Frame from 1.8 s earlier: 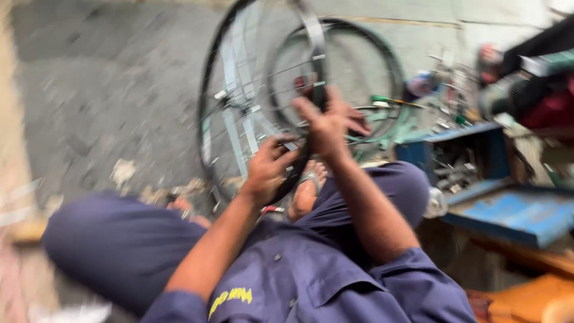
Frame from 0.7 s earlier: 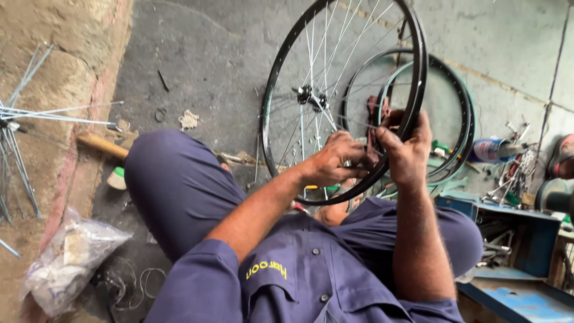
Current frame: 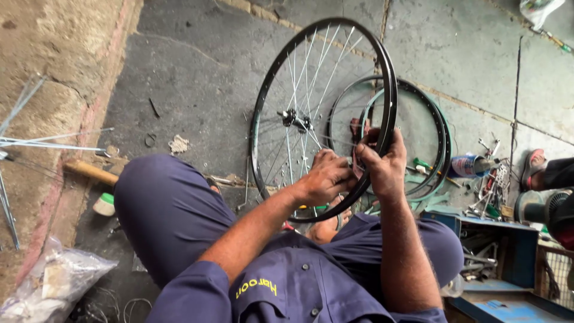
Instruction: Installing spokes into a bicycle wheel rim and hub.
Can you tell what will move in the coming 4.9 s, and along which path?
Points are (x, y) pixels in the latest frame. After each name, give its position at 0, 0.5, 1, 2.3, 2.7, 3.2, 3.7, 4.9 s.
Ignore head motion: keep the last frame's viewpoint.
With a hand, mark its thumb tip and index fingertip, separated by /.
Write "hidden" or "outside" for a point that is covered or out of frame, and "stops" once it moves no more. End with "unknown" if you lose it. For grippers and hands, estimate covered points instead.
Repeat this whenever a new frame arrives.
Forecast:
black bicycle wheel with hub and silver spokes: (295, 121) (294, 117) (299, 116) (300, 101) (300, 104) (300, 105) (298, 106) (299, 96)
left hand: (353, 187)/(357, 181) (330, 151)/(324, 139) (284, 149)/(281, 127) (282, 167)/(278, 153) (278, 144)/(272, 143) (289, 131)/(279, 123) (275, 121)/(274, 118) (326, 159)/(324, 153)
right hand: (360, 147)/(371, 134) (361, 137)/(373, 126) (371, 138)/(381, 123) (370, 126)/(379, 116) (368, 130)/(378, 116) (367, 130)/(378, 120) (366, 131)/(377, 117) (385, 103)/(375, 106)

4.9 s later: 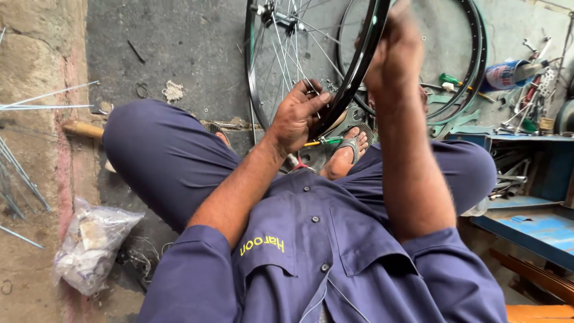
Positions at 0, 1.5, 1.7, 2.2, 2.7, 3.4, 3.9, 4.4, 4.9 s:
black bicycle wheel with hub and silver spokes: (281, 19) (312, 27) (335, 34) (341, 45) (342, 46) (338, 46) stops
left hand: (324, 97)/(322, 89) (324, 86)/(326, 84) (332, 90)/(335, 86) (335, 109)/(342, 99) (340, 102)/(348, 97) (334, 95)/(346, 94) (334, 95)/(348, 91) (331, 103)/(340, 94) (331, 97)/(344, 89)
right hand: (394, 8)/(381, 14) (352, 109)/(354, 94) (350, 121)/(366, 99) (358, 112)/(366, 101) (356, 117)/(366, 98) (349, 120)/(359, 97) stops

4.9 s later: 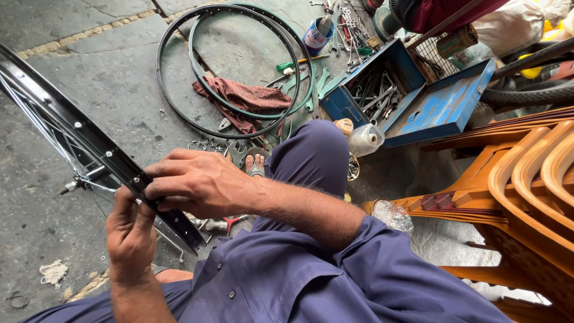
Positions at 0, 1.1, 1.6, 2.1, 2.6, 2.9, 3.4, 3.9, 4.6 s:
black bicycle wheel with hub and silver spokes: (93, 174) (75, 200) (40, 212) (54, 186) (43, 143) (45, 135) (43, 167) (49, 191) (54, 197)
left hand: (147, 202)/(150, 187) (157, 197)/(160, 196) (131, 195)/(120, 199) (142, 207)/(143, 200) (141, 177)/(143, 170) (133, 170)/(137, 166) (133, 176)/(130, 168) (147, 182)/(147, 174) (154, 184)/(149, 170)
right hand: (162, 212)/(150, 195) (165, 211)/(148, 197) (135, 200)/(123, 188) (139, 98)/(141, 101) (189, 154)/(191, 157) (196, 168)/(197, 166) (171, 108)/(166, 105) (158, 193)/(147, 188) (165, 188)/(147, 146)

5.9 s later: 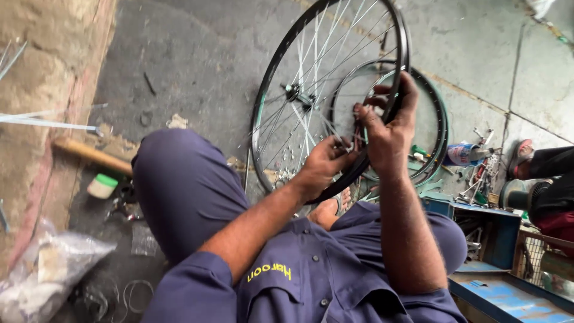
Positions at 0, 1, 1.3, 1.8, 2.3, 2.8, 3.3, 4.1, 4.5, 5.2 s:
black bicycle wheel with hub and silver spokes: (300, 97) (298, 98) (297, 95) (296, 98) (296, 98) (294, 101) (307, 89) (326, 50) (317, 37) (338, 57)
left hand: (352, 155)/(352, 146) (361, 153)/(355, 138) (363, 162)/(368, 156) (365, 156)/(368, 153) (299, 111)/(287, 101) (305, 113)/(301, 124) (331, 141)/(318, 127) (343, 123)/(338, 116) (342, 105)/(334, 104) (347, 99)/(339, 98)
right hand: (361, 109)/(398, 73) (362, 108)/(402, 71) (361, 111)/(402, 69) (360, 113)/(400, 70) (360, 109)/(400, 64) (355, 105)/(395, 62) unknown

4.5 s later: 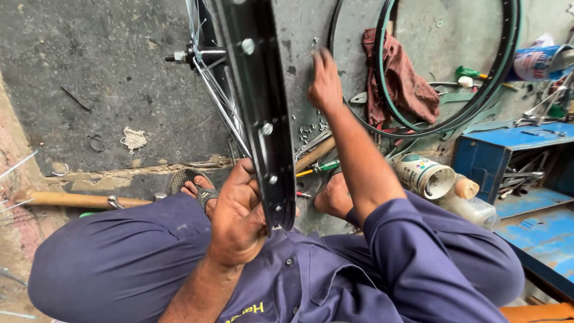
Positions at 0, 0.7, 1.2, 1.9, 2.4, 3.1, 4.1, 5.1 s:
black bicycle wheel with hub and silver spokes: (208, 57) (264, 82) (250, 97) (242, 105) (194, 121) (199, 187) (208, 197) (213, 189)
left hand: (271, 204)/(273, 167) (284, 179)/(284, 148) (282, 185)/(276, 156) (278, 188)/(274, 164) (274, 221)/(274, 196) (281, 246)/(286, 232) (291, 247)/(290, 226) (297, 247)/(296, 229)
right hand: (319, 79)/(317, 52) (308, 113)/(319, 95) (285, 144)/(284, 128) (296, 134)/(291, 133) (303, 162)/(300, 155) (330, 227)/(334, 217) (317, 295)/(321, 289) (307, 280)/(331, 254)

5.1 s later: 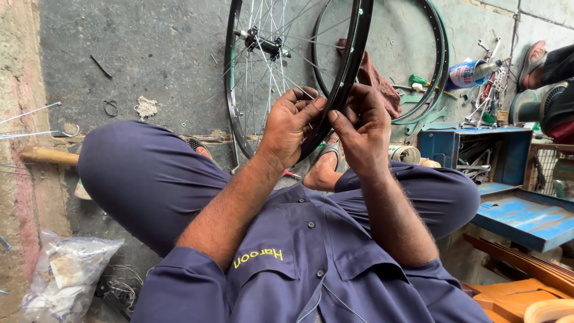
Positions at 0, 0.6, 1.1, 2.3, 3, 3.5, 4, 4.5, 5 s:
black bicycle wheel with hub and silver spokes: (264, 43) (243, 68) (235, 69) (240, 73) (241, 69) (236, 66) (239, 58) (234, 78) (236, 71)
left hand: (318, 99)/(315, 95) (330, 124)/(324, 117) (341, 125)/(346, 110) (343, 123)/(348, 113) (341, 121)/(344, 114) (335, 120)/(338, 110) (328, 110)/(325, 106) (333, 112)/(336, 108) (333, 108)/(335, 104)
right hand: (328, 115)/(343, 89) (342, 128)/(348, 104) (348, 123)/(349, 91) (325, 74)/(332, 66) (325, 74)/(331, 64) (351, 82)/(337, 73) (341, 115)/(342, 96) (341, 112)/(339, 91) (348, 108)/(345, 87)

